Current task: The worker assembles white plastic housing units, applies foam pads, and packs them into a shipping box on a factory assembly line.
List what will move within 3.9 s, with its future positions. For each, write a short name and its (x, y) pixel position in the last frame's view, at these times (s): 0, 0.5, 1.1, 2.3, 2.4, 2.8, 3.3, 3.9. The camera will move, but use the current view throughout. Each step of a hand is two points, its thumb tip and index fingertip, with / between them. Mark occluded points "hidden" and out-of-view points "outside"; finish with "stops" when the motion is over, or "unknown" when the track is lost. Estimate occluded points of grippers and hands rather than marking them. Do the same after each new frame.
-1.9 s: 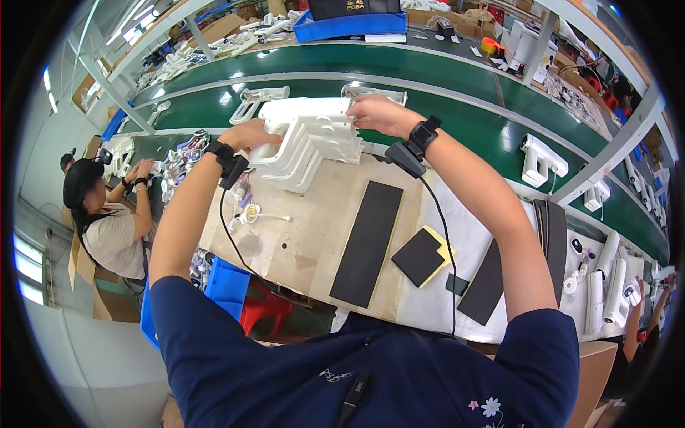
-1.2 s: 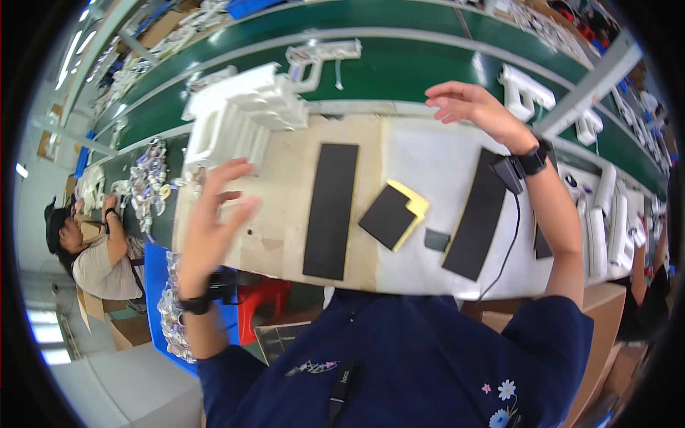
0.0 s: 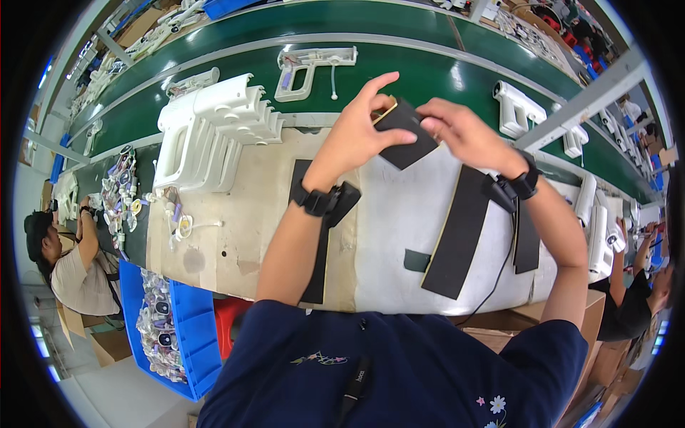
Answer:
black foam pad sheet with yellow backing: (405, 135) (369, 117) (360, 113) (343, 108) (349, 111) (363, 138) (366, 142) hidden
white housing cover shell: (196, 112) (196, 112) (196, 112) (196, 112) (196, 112) (196, 112) (196, 112) (183, 126)
small black foam piece: (420, 116) (335, 37) (316, 51) (290, 45) stops
small black foam piece: hidden (352, 90) (341, 88) (329, 85) (334, 86) (332, 72) (337, 81) (344, 79)
left hand: (415, 142)/(401, 82) (358, 105)/(358, 94) (349, 98)/(347, 94) (339, 96)/(331, 94) (344, 98)/(336, 94) (363, 121)/(362, 116) (368, 127)/(366, 120) (368, 137)/(366, 116)
right hand: (427, 123)/(419, 117) (348, 40)/(346, 35) (328, 55)/(329, 48) (333, 86)/(323, 83) (340, 89)/(330, 86) (351, 71)/(331, 72) (354, 82)/(332, 84) (200, 122)/(192, 101)

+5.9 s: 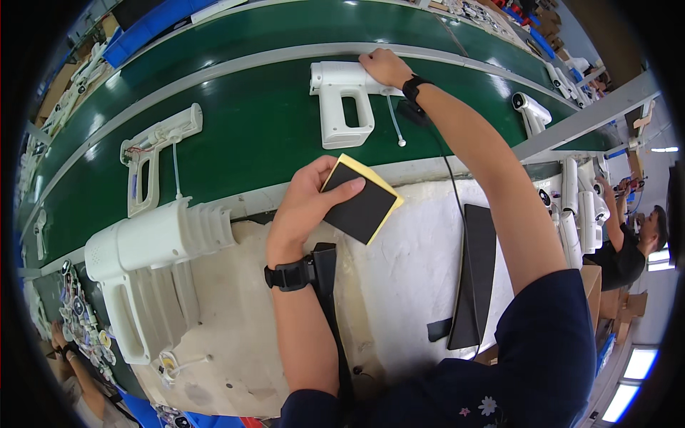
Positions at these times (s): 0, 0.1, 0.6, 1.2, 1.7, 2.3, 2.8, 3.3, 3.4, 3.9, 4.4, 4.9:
black foam pad sheet with yellow backing: (361, 200) (358, 194) (340, 178) (349, 188) (357, 171) (325, 151) (334, 146) (332, 146) (333, 146) (328, 155) (315, 167) (346, 190)
white housing cover shell: (348, 90) (351, 89) (379, 86) stops
left hand: (362, 183)/(353, 173) (357, 173)/(348, 166) (346, 163)/(328, 147) (344, 169)/(327, 142) (355, 172)/(334, 151) (308, 147)/(286, 136) (316, 151)/(294, 147) (315, 152)/(299, 146) (315, 150)/(300, 144) (310, 156)/(296, 143) (273, 147)/(265, 143) (333, 161)/(314, 151)
right hand: (360, 58)/(368, 64) (367, 61)/(374, 61) (382, 158)/(364, 149) (370, 170)/(357, 171) (373, 142)/(364, 141) (372, 141)/(353, 130) (365, 146)/(364, 112) (366, 141)/(343, 148) (367, 143)/(344, 159) (361, 155)/(340, 148) (357, 172)/(337, 184) (354, 176)/(353, 144)

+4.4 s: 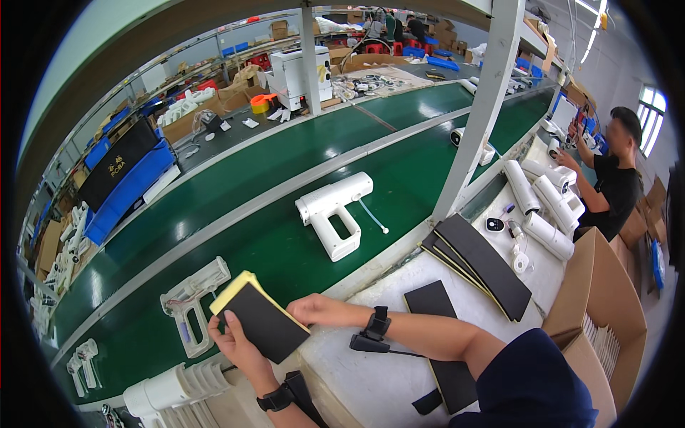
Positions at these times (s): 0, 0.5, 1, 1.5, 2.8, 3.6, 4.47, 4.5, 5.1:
black foam pad sheet with yellow backing: (261, 319) (290, 328) (293, 328) (294, 328) (327, 336) (310, 323) (327, 347) (333, 348) (340, 351)
small black foam piece: hidden hidden (293, 297) (301, 295) (204, 273) (195, 298) stops
small black foam piece: hidden hidden hidden hidden hidden (248, 327) (206, 319) (207, 321) (216, 322)
left hand: (225, 315)/(222, 311) (272, 310)/(258, 306) (292, 317)/(273, 302) (293, 320)/(273, 303) (324, 324)/(303, 301) (306, 308)/(267, 284) (321, 333)/(309, 302) (335, 341)/(320, 306) (343, 342)/(329, 313)
right hand: (292, 312)/(286, 324) (291, 316)/(281, 292) (292, 305)/(287, 294) (297, 288)/(300, 301) (221, 264)/(214, 257) (301, 294)/(299, 286) (260, 276)/(241, 286) (261, 280)/(240, 292) (271, 278)/(243, 293)

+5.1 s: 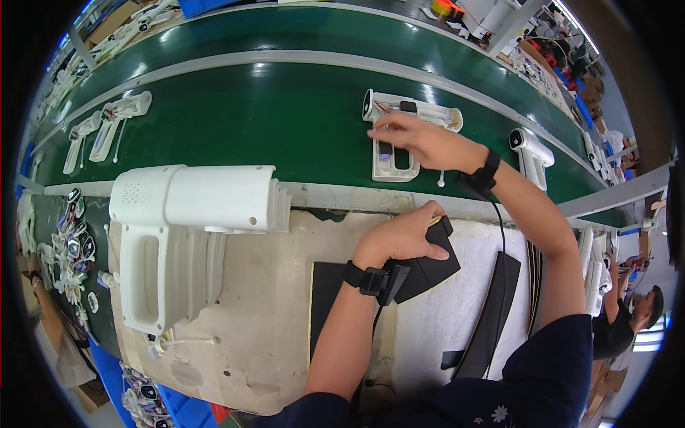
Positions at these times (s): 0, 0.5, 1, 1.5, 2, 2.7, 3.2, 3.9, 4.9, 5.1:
black foam pad sheet with yellow backing: (428, 262) (429, 263) (431, 262) (433, 262) (430, 262) (418, 262) (417, 263) (412, 264) (433, 245) (468, 259)
white housing cover shell: (179, 210) (179, 210) (179, 210) (179, 210) (179, 210) (427, 85) (455, 130) (456, 136) (465, 125) (465, 125)
left hand: (443, 256)/(441, 220) (443, 256)/(440, 220) (444, 256)/(442, 220) (447, 256)/(444, 220) (442, 255)/(440, 216) (436, 257)/(432, 216) (435, 258)/(431, 217) (436, 258)/(432, 217) (452, 232)/(455, 200) (490, 237)/(494, 212)
right hand: (412, 147)/(376, 139) (387, 111)/(377, 91) (399, 105)/(386, 84) (402, 113)/(393, 89) (376, 103)/(357, 70) (453, 91)/(431, 37) (480, 135)/(468, 102) (470, 106)/(466, 109) (540, 177)/(551, 152) unknown

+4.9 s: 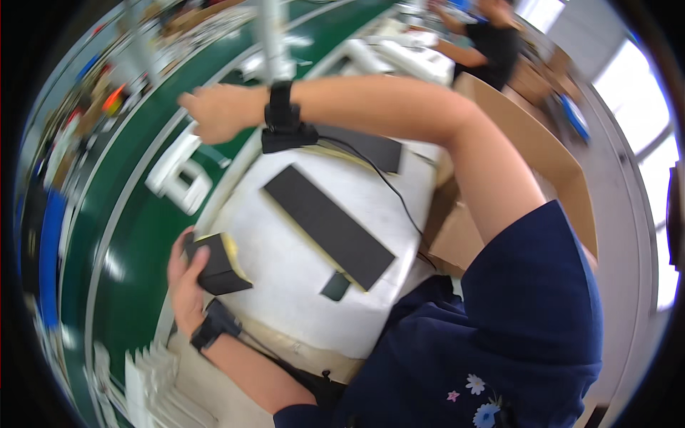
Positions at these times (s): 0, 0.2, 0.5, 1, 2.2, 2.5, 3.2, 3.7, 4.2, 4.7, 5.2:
black foam pad sheet with yellow backing: (218, 264) (237, 247) (270, 248) (272, 268) (274, 285) (282, 293) stops
bunch of white housing shells: hidden hidden (556, 193) (535, 191) (557, 169) (557, 95) (104, 329) (126, 426) (135, 415) (134, 418) outside
left hand: (204, 251)/(193, 229) (210, 225)/(206, 200) (245, 225)/(237, 203) (249, 247)/(235, 241) (253, 268)/(238, 258) (258, 278)/(229, 240) (123, 383)/(76, 366) outside outside/(138, 417) outside/(141, 418) unknown
right hand: (200, 132)/(191, 106) outside (618, 97)/(614, 102) (525, 197)/(543, 193) (556, 185)/(573, 175) (562, 114)/(557, 100) (49, 270)/(81, 313) (71, 373)/(84, 347) (92, 364)/(101, 348) (95, 356)/(102, 344) (91, 345)/(98, 325)

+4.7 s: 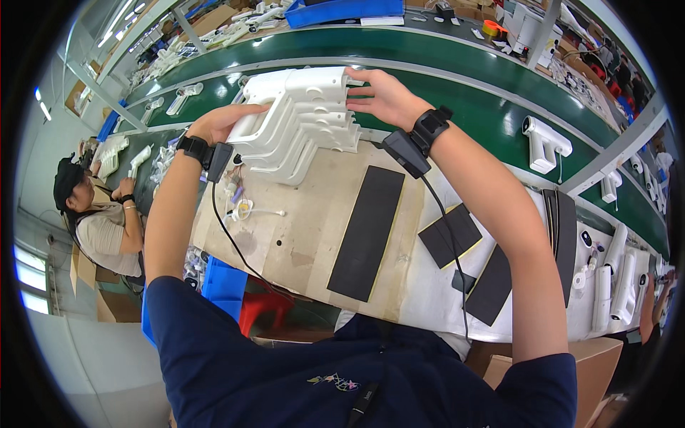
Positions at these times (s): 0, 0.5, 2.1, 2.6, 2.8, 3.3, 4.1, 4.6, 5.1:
bunch of white housing shells: hidden hidden outside outside outside (624, 369) (384, 155) (378, 169) (416, 173)
left hand: (266, 107)/(275, 113) (227, 86)/(227, 111) (473, 231)/(463, 224) (468, 228)/(459, 223) (456, 202)/(451, 200) (481, 217)/(491, 203) (344, 217)/(332, 180) (335, 228)/(345, 197) (359, 234)/(360, 197)
right hand: (347, 69)/(347, 78) (370, 68)/(371, 74) outside outside outside (612, 395)/(624, 383) (433, 204)/(425, 133) (399, 270)/(380, 204) (426, 281)/(392, 227)

